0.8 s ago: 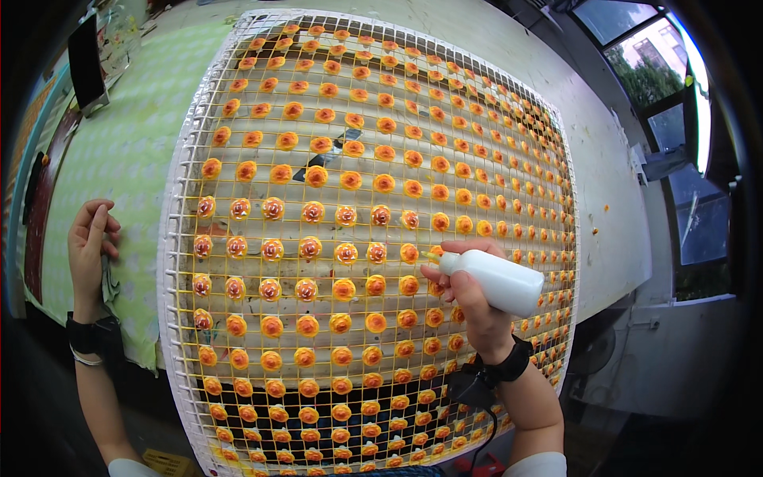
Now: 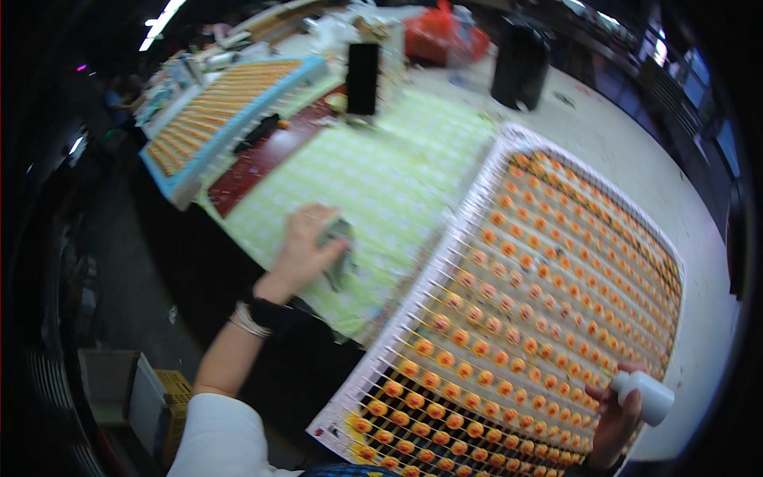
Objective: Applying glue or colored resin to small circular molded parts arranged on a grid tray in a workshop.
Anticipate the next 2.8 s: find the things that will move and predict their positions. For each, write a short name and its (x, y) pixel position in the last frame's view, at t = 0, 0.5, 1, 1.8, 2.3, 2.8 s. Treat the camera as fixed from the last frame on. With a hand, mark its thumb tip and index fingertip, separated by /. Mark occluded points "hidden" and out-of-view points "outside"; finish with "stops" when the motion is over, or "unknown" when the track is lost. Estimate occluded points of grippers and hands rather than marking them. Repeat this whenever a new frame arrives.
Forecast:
white squeeze bottle: (644, 397) (529, 425) (520, 425) (616, 391) (523, 458) hidden
gray-green cloth rag: (337, 250) (440, 388) (448, 406) (395, 231) stops
left hand: (346, 234)/(342, 214) (425, 370)/(439, 357) (434, 392)/(450, 389) (524, 368)/(534, 324) outside/(538, 468) unknown
right hand: (643, 388)/(633, 369) (488, 428)/(497, 390) (474, 423)/(482, 388) (600, 364)/(624, 333) outside/(532, 462) unknown

